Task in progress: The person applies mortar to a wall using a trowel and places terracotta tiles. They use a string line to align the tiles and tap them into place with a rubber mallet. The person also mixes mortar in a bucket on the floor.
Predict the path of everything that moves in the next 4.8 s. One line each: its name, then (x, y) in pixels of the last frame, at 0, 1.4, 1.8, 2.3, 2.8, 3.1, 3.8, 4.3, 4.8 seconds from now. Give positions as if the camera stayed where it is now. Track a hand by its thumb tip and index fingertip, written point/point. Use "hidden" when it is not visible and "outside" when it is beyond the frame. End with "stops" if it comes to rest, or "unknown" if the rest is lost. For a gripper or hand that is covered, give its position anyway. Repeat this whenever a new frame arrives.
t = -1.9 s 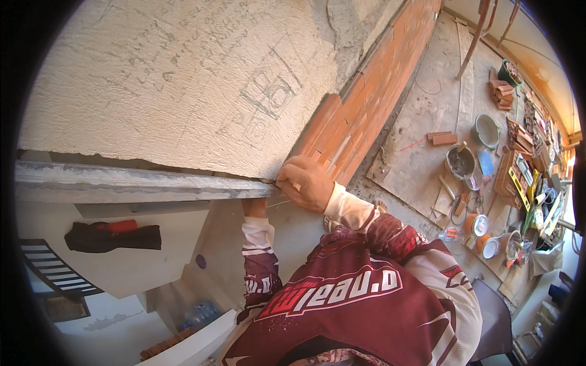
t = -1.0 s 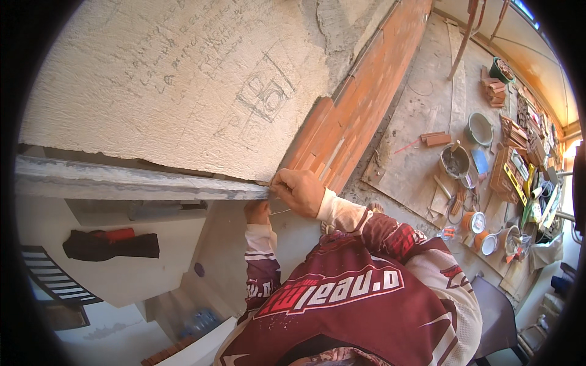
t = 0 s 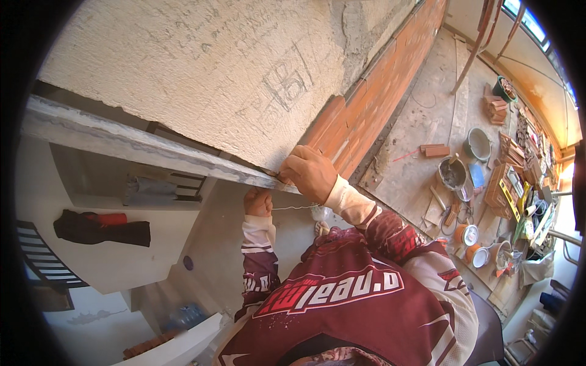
thin string line: (290, 208) (293, 206) (295, 204) (305, 208) (307, 209) (310, 203) (305, 207) (306, 201) (312, 203)
left hand: (267, 189)/(262, 191) (275, 186)/(276, 190) (274, 190)/(275, 193) (283, 190)/(281, 191) (289, 195)/(290, 193) (289, 191)/(286, 186) (289, 190)/(286, 185) (281, 187)/(286, 192) (285, 185)/(289, 185)
right hand: (287, 174)/(287, 172) (310, 162)/(311, 159) (295, 175)/(294, 168) (308, 174)/(306, 167) (318, 183)/(320, 179) (319, 189)/(322, 184) (317, 192)/(322, 189) (328, 197)/(332, 195) (327, 200)/(332, 199)

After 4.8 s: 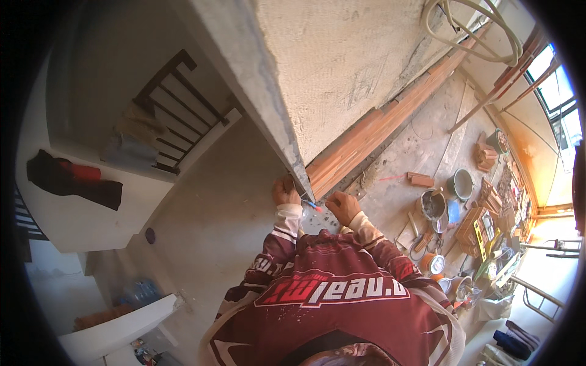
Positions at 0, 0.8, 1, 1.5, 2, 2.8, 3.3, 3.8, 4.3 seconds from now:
thin string line: (312, 203) (309, 193) (309, 195) (324, 203) (330, 183) (317, 194) (319, 189) (321, 186) (309, 201)
left hand: (290, 179)/(293, 180) (286, 175)/(287, 175) (276, 182)/(280, 182) (284, 191)/(289, 192) (313, 180)/(296, 174) (303, 181)/(292, 169) (305, 178)/(294, 169) (307, 178)/(294, 170) (296, 184)/(287, 184)
right hand: (328, 204)/(331, 203) (326, 209)/(330, 207) (328, 199)/(332, 197) (324, 176)/(329, 176) (327, 172)/(331, 172) (362, 166)/(367, 149) (353, 165)/(357, 149) (356, 157)/(354, 145) (348, 166)/(350, 158)

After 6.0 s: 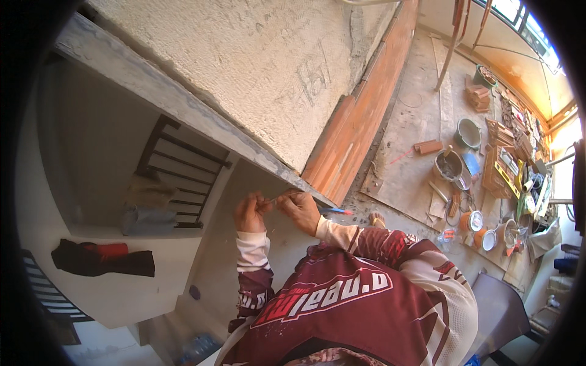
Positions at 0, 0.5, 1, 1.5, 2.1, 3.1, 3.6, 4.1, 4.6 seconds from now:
thin string line: (273, 200) (290, 194) (310, 186) (299, 181) (284, 174) (309, 194) (300, 194) hidden hidden
left hand: (250, 194)/(257, 192) (254, 164)/(260, 163) (254, 164)/(253, 158) (244, 166)/(236, 161) (261, 165)/(258, 160) (279, 195)/(278, 193) (303, 208)/(305, 208) (258, 182)/(264, 174) (273, 196)/(267, 188)
right hand: (280, 199)/(278, 204) (307, 214)/(306, 213) (320, 183)/(319, 186) (295, 171)/(289, 161) (298, 167)/(287, 160) (335, 201)/(329, 198) (314, 232)/(311, 219) (334, 214)/(329, 204) (330, 213)/(328, 204)

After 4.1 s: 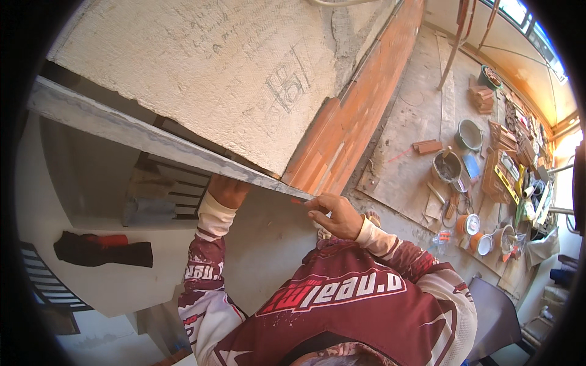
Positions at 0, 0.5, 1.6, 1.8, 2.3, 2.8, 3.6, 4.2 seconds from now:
hammer with white handle: (436, 193) (436, 193) (436, 193) (436, 193) (436, 193) (436, 193) (437, 201) (420, 203)
left hand: (244, 182)/(249, 174) (258, 195)/(253, 187) (301, 183)/(287, 176) (300, 185)/(289, 177) (267, 188)/(254, 191) (227, 220)/(221, 232) (333, 249)/(331, 251) (352, 254)/(344, 256)
right hand: (314, 216)/(310, 206) (313, 213)/(312, 205) (332, 214)/(333, 202) (379, 236)/(382, 230) (412, 241)/(414, 242) (432, 210)/(433, 211) (433, 214)/(437, 216) (425, 217)/(428, 221)

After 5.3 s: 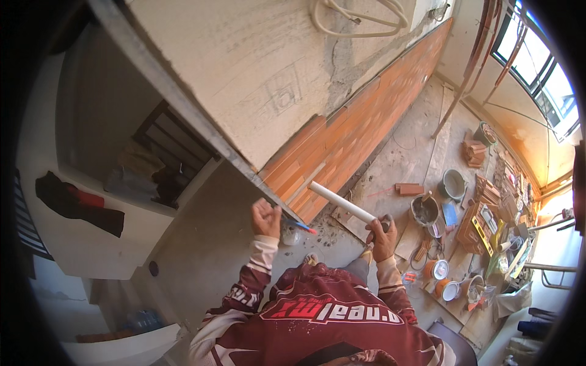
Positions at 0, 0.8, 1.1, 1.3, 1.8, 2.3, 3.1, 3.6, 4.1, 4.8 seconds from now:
hammer with white handle: (349, 207) (324, 204) (331, 202) (326, 200) (321, 199) (320, 197) (350, 163) (345, 165) (368, 167) (355, 154)
left hand: (281, 207)/(269, 200) (272, 180)/(259, 177) (274, 180)/(259, 177) (274, 180)/(259, 175) (273, 180)/(260, 177) (269, 179)/(254, 172) (270, 183)/(255, 177) (268, 181)/(255, 174) (302, 198)/(299, 178) (292, 182)/(295, 164)
right hand: (375, 219)/(376, 219) (343, 229)/(352, 228) (346, 228)/(355, 228) (346, 226)/(354, 226) (343, 224)/(351, 225) (343, 219)/(350, 220) (369, 186)/(375, 187) (365, 185)/(371, 186) (385, 185)/(390, 186) (377, 171)/(381, 172)

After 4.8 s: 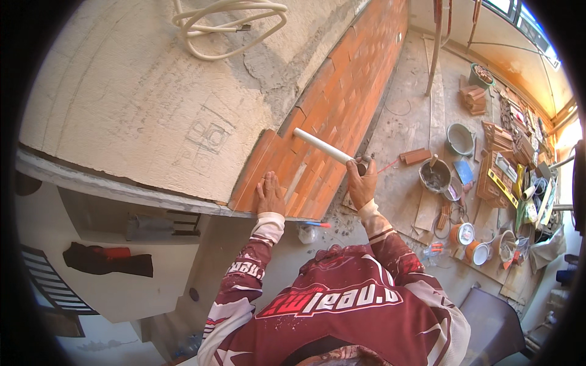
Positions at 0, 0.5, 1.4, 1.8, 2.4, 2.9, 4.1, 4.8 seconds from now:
hammer with white handle: (328, 149) (348, 140) (338, 150) (305, 194) (313, 198) (302, 201) (373, 148) (379, 121)
left hand: (276, 193)/(274, 176) (278, 197)/(273, 179) (276, 206)/(269, 189) (270, 212)/(263, 195) (277, 221)/(264, 203) (278, 221)/(265, 203) (304, 125)/(299, 111) (299, 124)/(292, 111)
right hand: (352, 161)/(358, 161) (368, 154)/(373, 155) (363, 164)/(369, 161) (334, 202)/(342, 198) (338, 209)/(346, 205) (330, 213)/(338, 209) (397, 162)/(401, 163) (403, 129)/(406, 129)

